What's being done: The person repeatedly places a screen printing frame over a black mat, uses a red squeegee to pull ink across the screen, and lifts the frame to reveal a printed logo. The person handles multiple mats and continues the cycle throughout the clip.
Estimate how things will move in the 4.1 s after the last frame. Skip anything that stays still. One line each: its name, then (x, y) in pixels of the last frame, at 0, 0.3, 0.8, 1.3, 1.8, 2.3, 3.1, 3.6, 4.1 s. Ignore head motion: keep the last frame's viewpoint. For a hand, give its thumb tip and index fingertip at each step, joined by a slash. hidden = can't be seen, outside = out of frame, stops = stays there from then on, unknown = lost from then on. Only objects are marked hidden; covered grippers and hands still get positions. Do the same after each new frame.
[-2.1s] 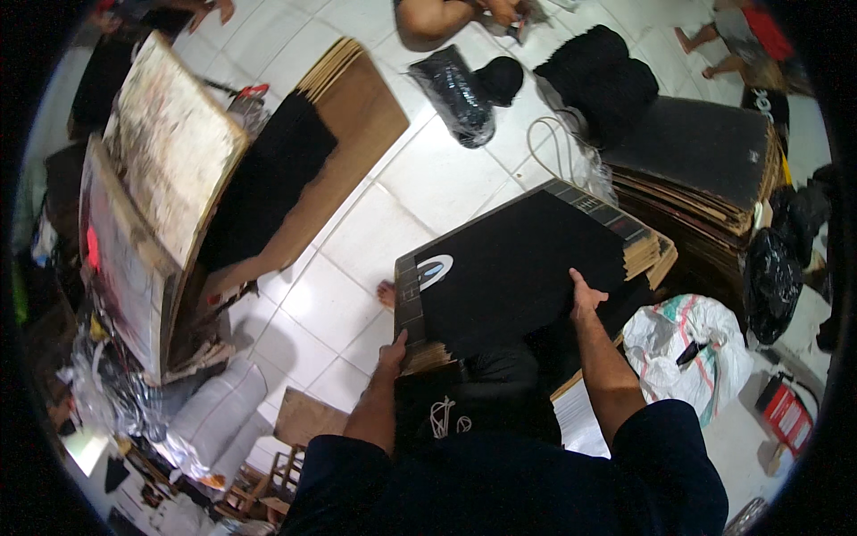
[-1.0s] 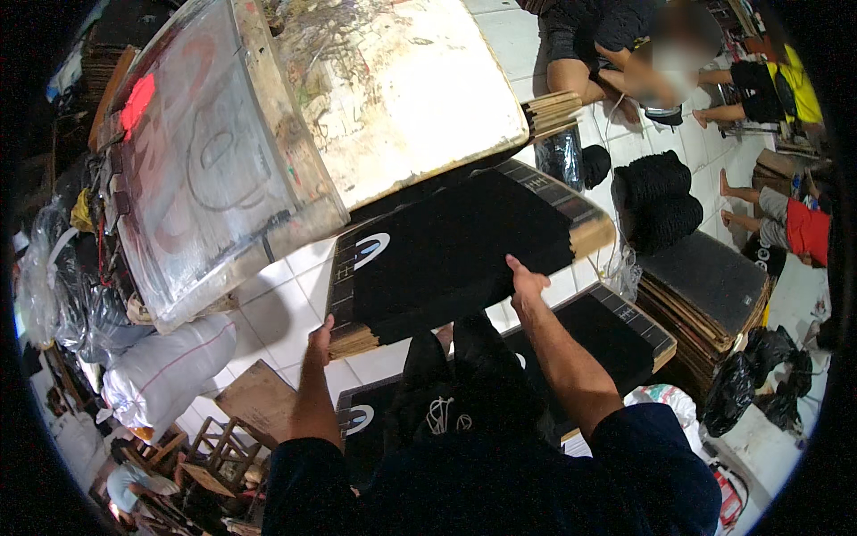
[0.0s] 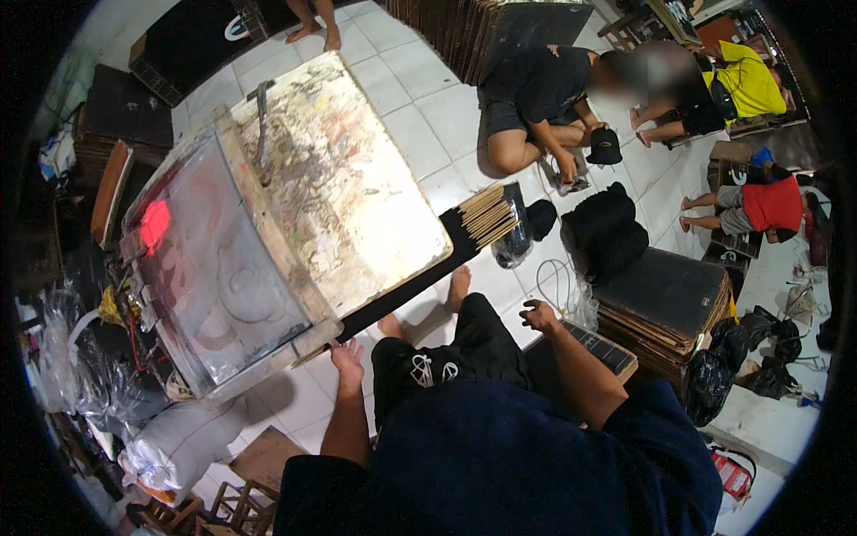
dark prop stick: (262, 127) (262, 127) (262, 127) (262, 127) (262, 127) (262, 127) (268, 84) hidden hidden
left hand: (326, 339)/(329, 342) (317, 333)/(315, 330) (486, 277)/(480, 277) (400, 172)/(376, 170) (344, 144)/(319, 160) (385, 247)/(390, 286) (321, 289)/(318, 282) (352, 304)/(358, 299) (348, 299)/(364, 292)
right hand: (519, 313)/(521, 306) (538, 281)/(535, 269) (611, 203)/(609, 196) (598, 189)/(594, 183) (520, 78)/(510, 74) (363, 45)/(355, 47) (266, 78)/(262, 84) (156, 199)/(144, 204) (147, 234)/(138, 247)

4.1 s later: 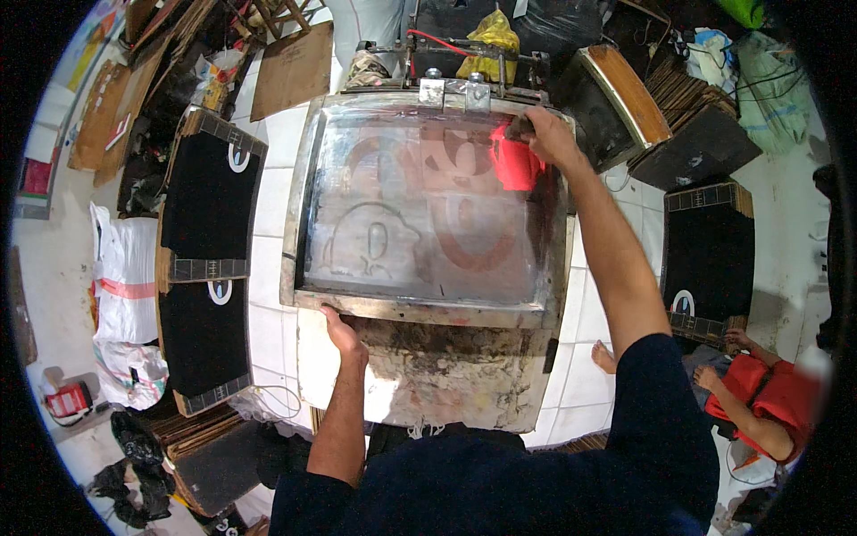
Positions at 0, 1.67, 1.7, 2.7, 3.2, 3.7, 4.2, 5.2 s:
wooden screen printing frame: (428, 212) (548, 2) (549, 1) outside (422, 16) (426, 26) (385, 30) (429, 221)
small squeegee: (521, 129) outside outside outside hidden hidden hidden (585, 166)
board with black printed fabric: hidden (323, 335) (319, 337) (219, 348) (397, 300) (417, 295) (422, 287) (417, 359)
left hand: (320, 305)/(330, 306) (326, 387)/(321, 386) (321, 385)/(316, 385) (187, 471)/(204, 480) (289, 339)/(287, 342) (317, 343)/(305, 342) (317, 339)/(294, 336) (379, 311)/(358, 302)

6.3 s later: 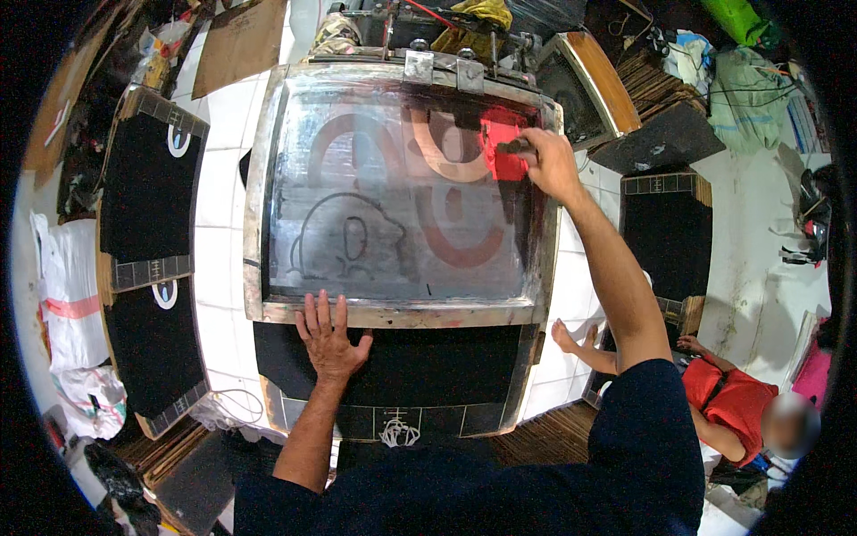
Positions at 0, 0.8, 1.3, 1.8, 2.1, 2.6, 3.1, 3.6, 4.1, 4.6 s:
wooden screen printing frame: (402, 198) (402, 199) (402, 197) (407, 204) (405, 202) (423, 221) (429, 8) (489, 3) outside outside
small squeegee: (513, 149) (512, 112) (514, 151) (517, 122) (511, 92) (565, 113) hidden hidden hidden hidden
board with black printed fabric: hidden hidden hidden hidden hidden hidden hidden (290, 326) (212, 336) (133, 344)
left hand: (365, 329)/(340, 295) (362, 329)/(337, 296) (347, 326)/(339, 301) (348, 331)/(341, 304) (349, 331)/(337, 305) (365, 342)/(317, 288) (277, 375)/(279, 381) (286, 396)/(283, 391) (171, 386)/(170, 380) (123, 496)/(129, 497)
right hand: (528, 153)/(520, 131) (524, 126)/(518, 102) (524, 160)/(520, 138) (523, 134)/(518, 109) (519, 102)/(521, 72) (533, 293)/(556, 269) (748, 39)/(718, 51) (739, 15)/(717, 33) (724, 2)/(712, 20) outside

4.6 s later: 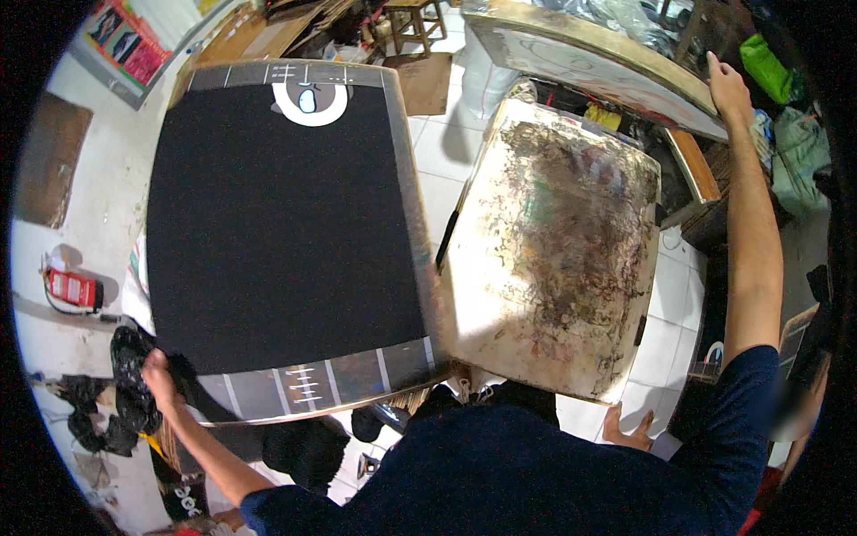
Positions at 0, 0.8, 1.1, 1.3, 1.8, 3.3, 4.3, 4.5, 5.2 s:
wooden screen printing frame: (596, 64) (590, 73) (594, 76) (591, 75) (588, 63) (623, 67) (624, 138) (601, 186) (559, 206)
small squeegee: (645, 136) (645, 136) (645, 136) (645, 136) (645, 136) (645, 136) (645, 136) (645, 136) (634, 152)
board with black printed fabric: (288, 239) (537, 268) (542, 266) (542, 267) (540, 262) (561, 257) (558, 301) stops
left hand: (157, 349)/(163, 356) (424, 312)/(411, 309) (431, 307)/(416, 301) (431, 304)/(411, 302) (430, 305)/(405, 292) (620, 282)/(627, 250) (566, 181)/(561, 159) (493, 195)/(510, 202) (521, 290)/(517, 252)
right hand: (707, 54)/(716, 64) (711, 61)/(716, 78) (708, 52)/(714, 69) (707, 48)/(712, 65) (709, 42)/(716, 60) (702, 62)/(701, 67) (688, 131)/(689, 135) (652, 218)/(650, 215) (630, 166)/(630, 143)

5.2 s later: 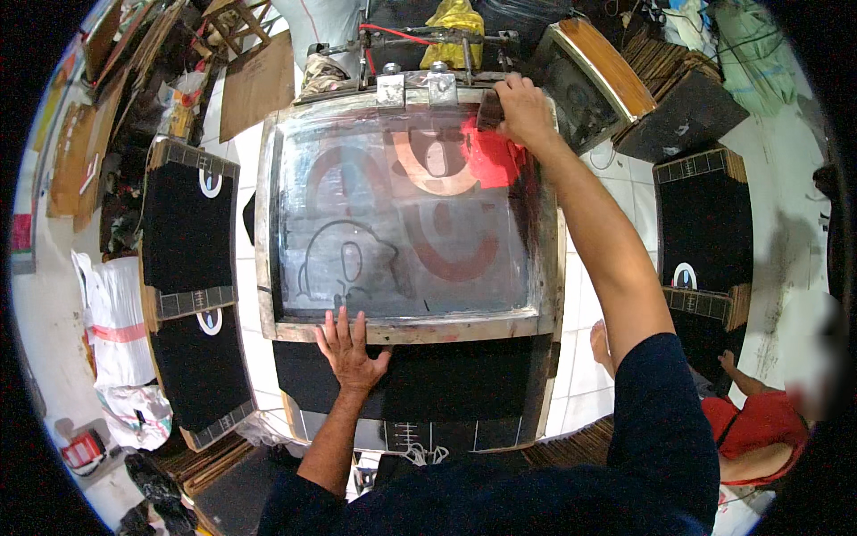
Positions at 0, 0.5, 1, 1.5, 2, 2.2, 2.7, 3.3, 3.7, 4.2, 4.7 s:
wooden screen printing frame: (407, 217) (408, 220) (405, 219) (398, 220) (396, 223) (396, 222) (390, 240) (373, 77) (407, 10) (425, 7) outside
small squeegee: (493, 110) (493, 133) (492, 127) (496, 156) (490, 113) (489, 100) (498, 120) hidden hidden hidden hidden
board with black printed fabric: hidden hidden hidden hidden hidden hidden hidden hidden (328, 382) (269, 369) (146, 389)
left hand: (387, 343)/(359, 311) (385, 347)/(361, 314) (386, 345)/(362, 315) (375, 345)/(364, 322) (374, 345)/(365, 322) (374, 345)/(364, 322) (377, 356)/(346, 325) (325, 397)/(321, 396) (325, 413)/(324, 410) (248, 396)/(256, 402) (137, 508)/(147, 506)
right hand: (502, 120)/(493, 85) (507, 141)/(501, 124) (510, 134)/(503, 117) (517, 161)/(510, 141) (507, 121)/(503, 100) (501, 106)/(500, 76) (461, 325)/(481, 302) outside/(604, 1) outside outside outside

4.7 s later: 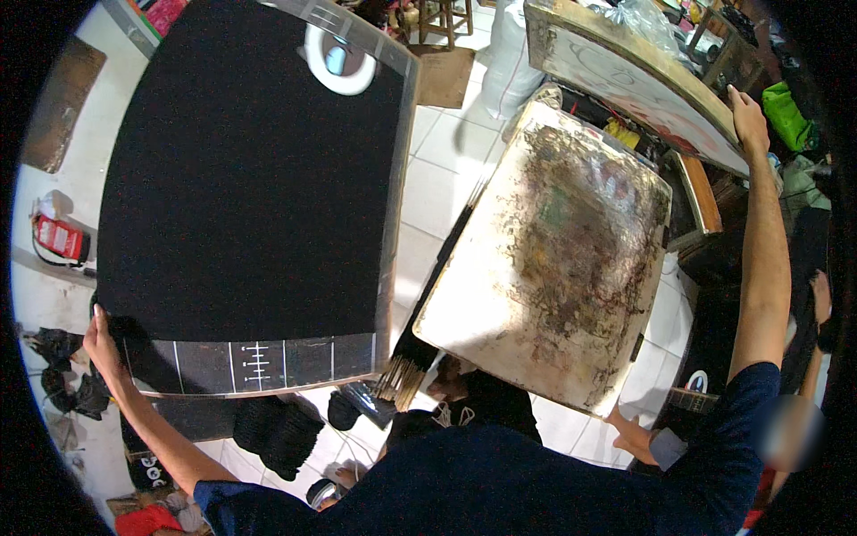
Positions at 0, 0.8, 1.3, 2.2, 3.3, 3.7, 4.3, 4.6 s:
wooden screen printing frame: (636, 78) (626, 79) (637, 84) (646, 96) (575, 215) (570, 216) (569, 212) (573, 207)
small squeegee: hidden hidden hidden hidden (633, 178) (635, 186) (637, 193) (633, 216)
board with black printed fabric: (254, 201) (520, 264) (550, 273) (548, 267) (533, 328) stops
left hand: (101, 303)/(115, 315) (375, 298)/(376, 309) (431, 313)/(408, 301) (427, 306)/(402, 288) (513, 279)/(519, 249) (508, 282)/(514, 253) (509, 283)/(515, 254) (515, 278)/(522, 250)
right hand: (729, 85)/(736, 93) (728, 94)/(732, 101) (728, 82)/(729, 93) (727, 85)/(733, 105) (642, 186)/(644, 159) (645, 189)/(647, 177) (647, 197)/(647, 181) (647, 223)/(647, 204)

